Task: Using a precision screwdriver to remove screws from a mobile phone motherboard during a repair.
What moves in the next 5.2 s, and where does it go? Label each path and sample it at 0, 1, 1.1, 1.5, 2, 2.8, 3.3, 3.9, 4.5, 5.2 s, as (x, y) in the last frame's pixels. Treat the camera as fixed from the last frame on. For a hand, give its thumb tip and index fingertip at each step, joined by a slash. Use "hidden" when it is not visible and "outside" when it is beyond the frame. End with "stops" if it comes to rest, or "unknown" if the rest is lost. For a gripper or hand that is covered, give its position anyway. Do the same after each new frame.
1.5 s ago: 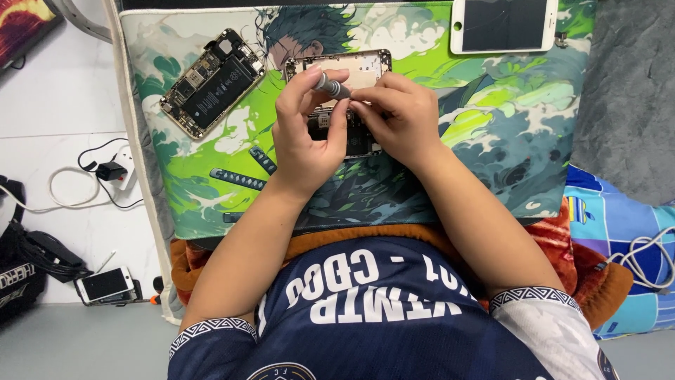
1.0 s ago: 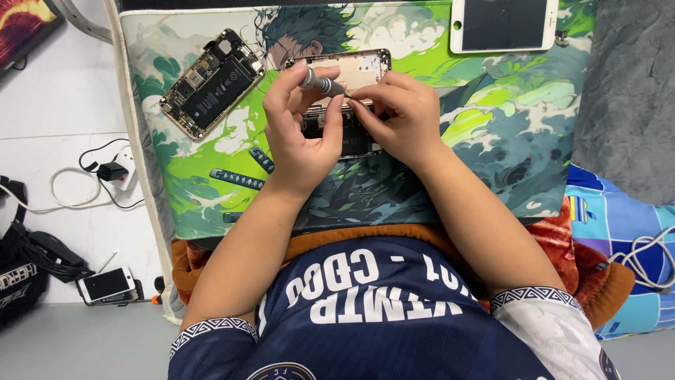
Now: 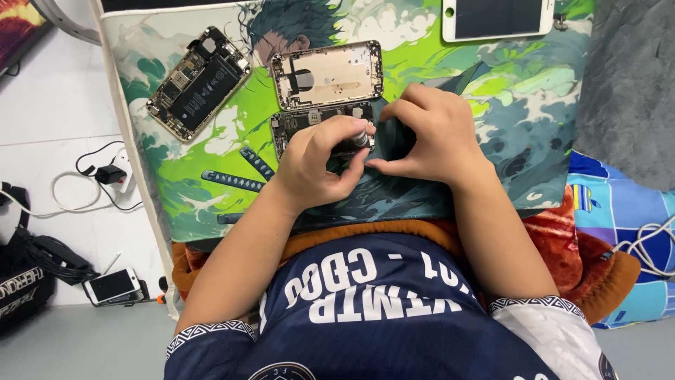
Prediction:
gray precision screwdriver: (361, 139) hidden hidden hidden hidden (288, 68) (319, 71) (304, 73) (295, 72) (298, 74)
left hand: (370, 145)/(367, 119) (375, 150)/(387, 142) (386, 162)/(389, 163) (381, 161)/(378, 170) (382, 166)/(390, 165) (304, 82)/(253, 43) (332, 89)/(300, 49) (326, 84)/(273, 53) (320, 80)/(256, 51) (323, 82)/(263, 52)
right hand: (365, 157)/(387, 120) (364, 158)/(386, 119) (360, 164)/(386, 120) (358, 163)/(383, 121) (366, 152)/(386, 117) (367, 151)/(382, 121) (367, 153)/(384, 122) (367, 111)/(373, 99) (342, 91)/(345, 90) (340, 91)/(344, 89)

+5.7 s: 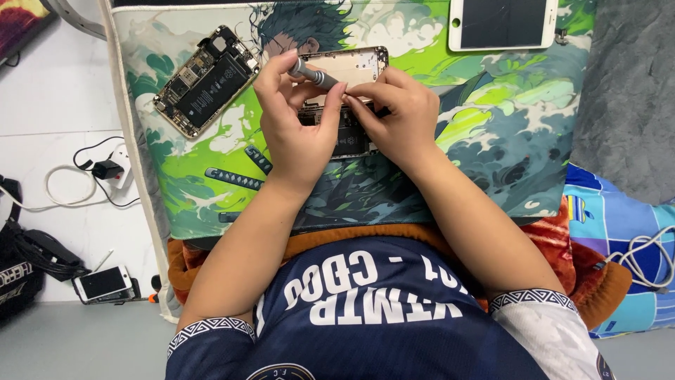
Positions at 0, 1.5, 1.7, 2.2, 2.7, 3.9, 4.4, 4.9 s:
gray precision screwdriver: (319, 77) (348, 107) (349, 107) hidden hidden (347, 94) (330, 72) (326, 76)
left hand: (339, 89)/(294, 57) (359, 115)/(347, 88) (360, 115)/(348, 90) (374, 123)/(369, 126) (363, 119)/(360, 129) (353, 111)/(339, 71) (342, 91)/(315, 48) (346, 94)/(299, 50)
right hand: (349, 96)/(353, 92) (367, 156)/(388, 122) (367, 156)/(387, 123) (366, 154)/(386, 121) (367, 152)/(388, 123) (367, 154)/(387, 123) (371, 152)/(387, 124) (377, 124)/(383, 109)

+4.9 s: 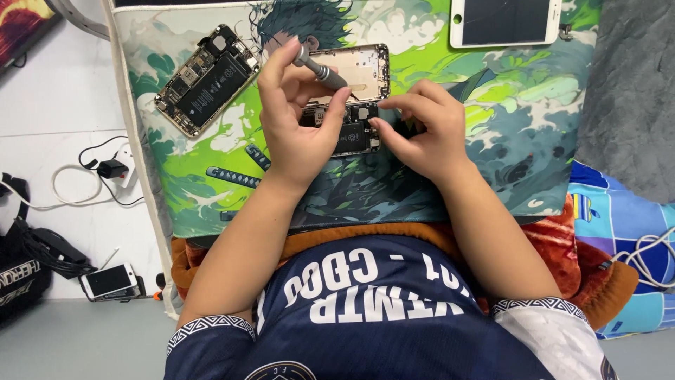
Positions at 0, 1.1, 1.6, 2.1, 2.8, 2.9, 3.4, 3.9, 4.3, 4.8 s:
gray precision screwdriver: (324, 74) (360, 104) (308, 79) (301, 77) (328, 84) (328, 84) hidden hidden hidden hidden
left hand: (345, 92)/(296, 48) (375, 116)/(355, 84) (331, 93)/(270, 57) (320, 92)/(274, 57) (337, 101)/(318, 61) (337, 101)/(317, 60) (361, 101)/(354, 98) (348, 106)/(343, 114) (346, 106)/(346, 112) (355, 110)/(358, 76)
right hand: (376, 122)/(383, 108) (378, 115)/(375, 115) (370, 125)/(375, 104) (377, 142)/(386, 122) (369, 153)/(387, 131) stops

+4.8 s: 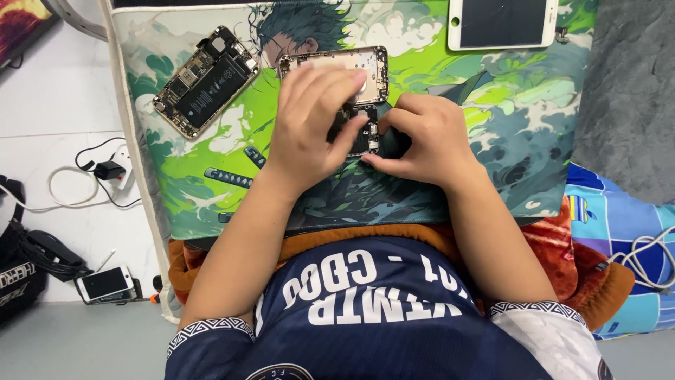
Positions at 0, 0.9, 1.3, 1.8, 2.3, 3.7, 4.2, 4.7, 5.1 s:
gray precision screwdriver: hidden (320, 61) (318, 69) (310, 66) (321, 66) (308, 67) (349, 110) (366, 121) (372, 122)
left hand: (355, 111)/(358, 78) (334, 78)/(305, 40) (340, 83)/(297, 46) (333, 81)/(286, 42) (339, 83)/(303, 44) (330, 81)/(262, 38) (367, 118)/(330, 87) (375, 129)/(365, 100) (387, 138)/(387, 121)
right hand: (367, 151)/(386, 133) (369, 155)/(387, 135) (364, 110)/(371, 96) (355, 85)/(355, 80) (379, 86)/(378, 81) (365, 108)/(369, 83) (387, 134)/(390, 117) (371, 158)/(382, 117) (375, 147)/(388, 116)

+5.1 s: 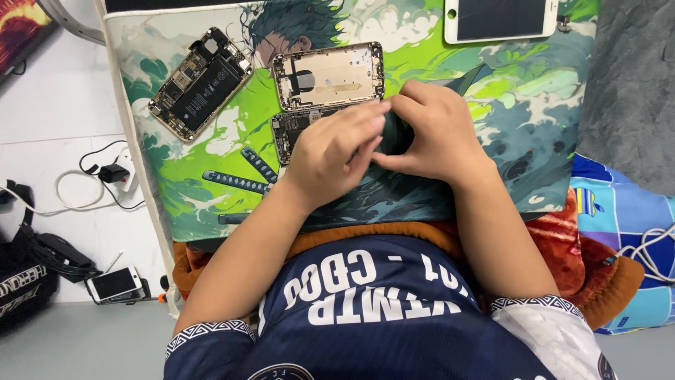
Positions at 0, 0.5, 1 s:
gray precision screwdriver: (369, 118) (375, 120) (382, 121)
left hand: (384, 135)/(384, 118) (383, 138)/(384, 143) (374, 129)/(378, 106)

